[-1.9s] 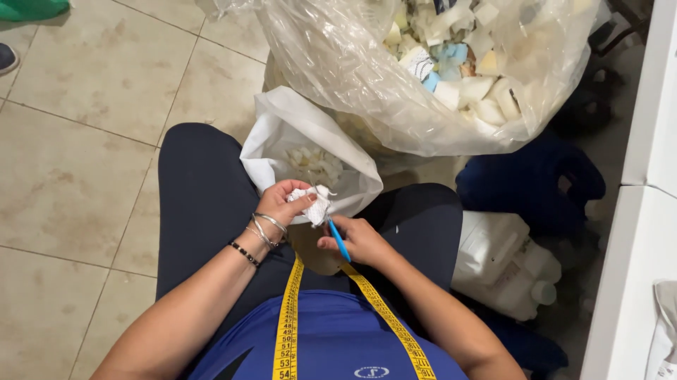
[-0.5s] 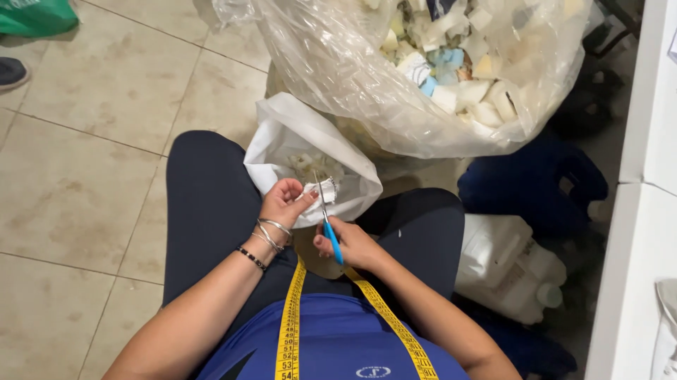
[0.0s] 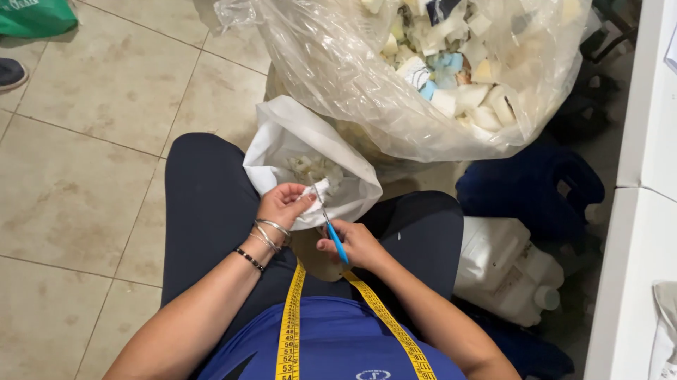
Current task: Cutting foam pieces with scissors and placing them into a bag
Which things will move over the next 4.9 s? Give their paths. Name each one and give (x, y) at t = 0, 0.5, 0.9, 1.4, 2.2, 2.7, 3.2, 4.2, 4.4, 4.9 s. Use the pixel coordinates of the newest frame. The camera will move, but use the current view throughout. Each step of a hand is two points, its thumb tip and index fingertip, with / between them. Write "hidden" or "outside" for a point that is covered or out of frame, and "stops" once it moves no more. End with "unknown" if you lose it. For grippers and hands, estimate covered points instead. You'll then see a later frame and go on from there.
blue-handled scissors: (329, 226) (329, 229) (329, 225) (346, 234) (334, 228) (354, 215) (344, 237) (548, 87) (528, 84) (528, 84)
left hand: (316, 197)/(308, 190) (315, 199)/(311, 192) (319, 207)/(317, 197) (309, 191)/(301, 179) (318, 208)/(313, 201) (314, 195)/(305, 174) (339, 224)/(341, 202) (339, 221)/(341, 196) (339, 222)/(341, 200) (335, 217)/(337, 199)
right hand: (315, 246)/(324, 242) (313, 249)/(322, 247) (315, 243)/(322, 241) (329, 253)/(340, 235) (322, 245)/(329, 239) (341, 232)/(342, 229) (330, 260)/(341, 232) (582, 87)/(578, 83) (553, 81)/(550, 84) (562, 90)/(548, 94)

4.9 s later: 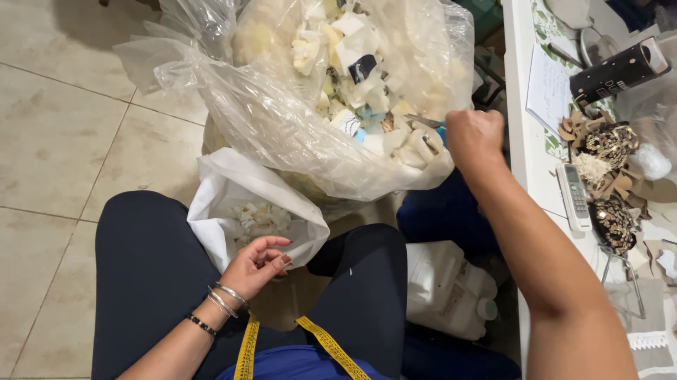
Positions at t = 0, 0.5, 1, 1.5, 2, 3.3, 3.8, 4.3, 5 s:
blue-handled scissors: (438, 129) (348, 248) (305, 275) (294, 269) (281, 270) (283, 275) (359, 255) (401, 123) (432, 113)
cream square foam piece: (403, 110) (281, 215) (258, 240) (258, 246) (260, 238) (266, 243) hidden hidden hidden
white foam piece with black markings: (347, 122) (347, 122) (347, 122) (347, 122) (347, 122) (347, 122) (347, 122) (347, 122) (375, 93)
left hand: (289, 260)/(288, 242) (234, 233)/(251, 211) (261, 242)/(255, 232) (264, 245)/(258, 236) (263, 243)/(252, 237) (259, 242)/(254, 238) (256, 238)/(239, 222) (259, 240)/(252, 228) (263, 240)/(256, 229)
right hand: (463, 133)/(454, 137) (353, 276)/(345, 246) (300, 300)/(297, 273) (288, 290)/(291, 277) (273, 293)/(279, 278) (273, 297)/(277, 290) (343, 279)/(344, 243) (411, 118)/(403, 99) (460, 123)/(453, 125)

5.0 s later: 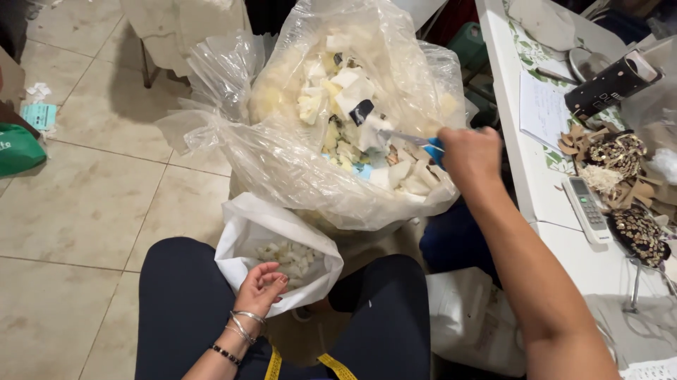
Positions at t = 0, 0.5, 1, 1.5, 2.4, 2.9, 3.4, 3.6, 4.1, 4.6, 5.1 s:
blue-handled scissors: (425, 145) (331, 282) (320, 294) (311, 304) (299, 306) (298, 311) (304, 312) (299, 307) stops
white foam piece with black markings: (373, 133) (278, 269) (275, 263) (289, 275) (276, 282) (282, 293) (266, 273) (276, 279) (277, 284) stops
left hand: (283, 277)/(277, 266) (293, 286)/(270, 257) (278, 264)/(272, 261) (289, 275)/(288, 272) (281, 278)/(278, 276) (287, 287)/(282, 285) (276, 268)/(265, 265) (284, 276)/(276, 274) (290, 281)/(283, 279) stops
right hand: (452, 151)/(446, 153) (351, 301)/(344, 277) unknown

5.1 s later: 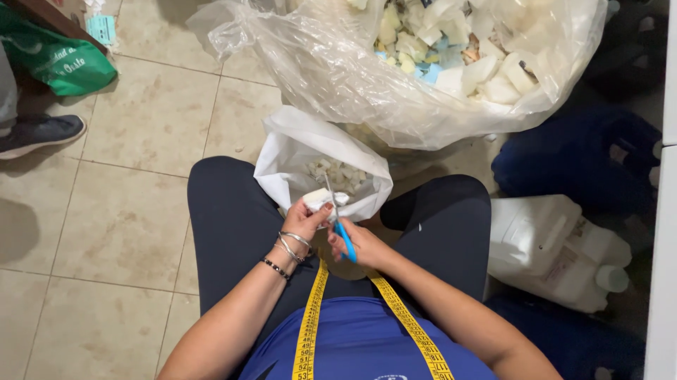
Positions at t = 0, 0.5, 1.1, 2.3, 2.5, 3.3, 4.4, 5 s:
blue-handled scissors: (338, 225) (353, 232) (347, 232) (355, 229) stops
left hand: (333, 204)/(327, 199) (316, 190)/(320, 193) (329, 201)/(330, 211) (336, 217)/(331, 211) (334, 219)/(331, 212) (332, 217)/(328, 207) (326, 203)/(321, 189) (336, 225)/(336, 213)
right hand: (328, 236)/(331, 237) (339, 246)/(344, 231) (337, 253)/(344, 246) (346, 252)/(356, 235) (343, 256)/(356, 237) (342, 250)/(355, 235) (350, 257)/(361, 231) (344, 260)/(353, 220)

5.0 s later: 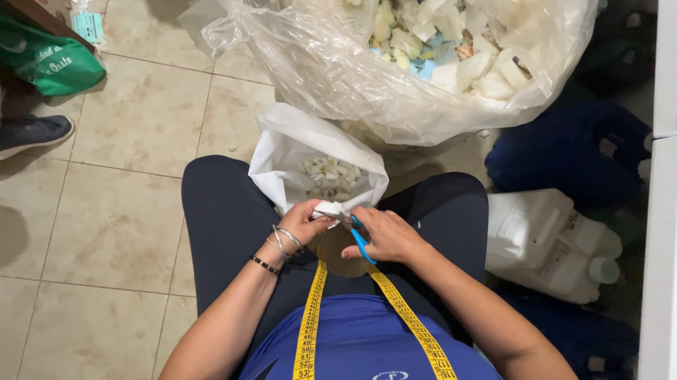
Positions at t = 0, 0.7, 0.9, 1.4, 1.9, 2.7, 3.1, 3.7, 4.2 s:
white foam piece with black markings: (328, 211) (318, 197) (327, 206) (331, 197) (322, 192) (332, 206) (333, 208) (331, 203) (329, 203)
left hand: (333, 221)/(333, 210) (328, 206)/(323, 194) (335, 218)/(333, 205) (331, 208)/(328, 197) (320, 197)/(316, 190) (329, 210)/(326, 202) (326, 209)/(327, 202) (327, 204)/(327, 196) (326, 199)/(323, 189)
right hand: (342, 256)/(351, 217) (349, 249)/(356, 220) (348, 257)/(354, 220) (346, 240)/(355, 226) (339, 249)/(345, 228) (335, 246)/(342, 230) (334, 242)/(342, 229) (335, 236)/(343, 229) (334, 235)/(340, 229)

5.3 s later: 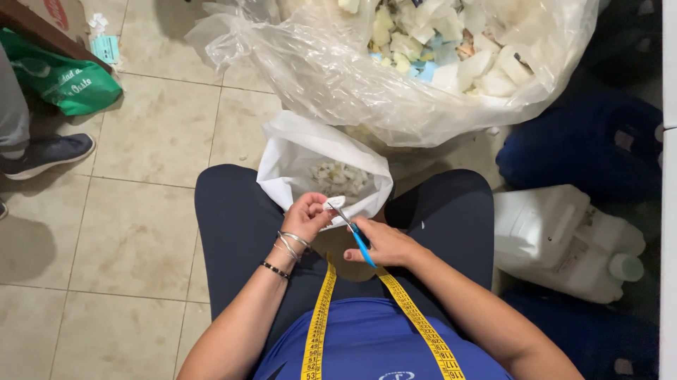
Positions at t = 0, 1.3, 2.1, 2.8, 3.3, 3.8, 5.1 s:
blue-handled scissors: (353, 230) (351, 225) (351, 227) (348, 236) (357, 233) (396, 221) (503, 62)
left hand: (332, 214)/(325, 200) (329, 213)/(330, 215) (333, 217)/(329, 221) (343, 213)/(343, 203) (334, 204)/(341, 196) (324, 200)/(339, 188) (332, 201)/(339, 192)
right hand: (342, 257)/(348, 230) (340, 248)/(351, 232) (342, 248)/(354, 241) (355, 236)/(335, 254) (366, 244)/(341, 254) (398, 232)/(376, 208) (486, 77)/(517, 87)

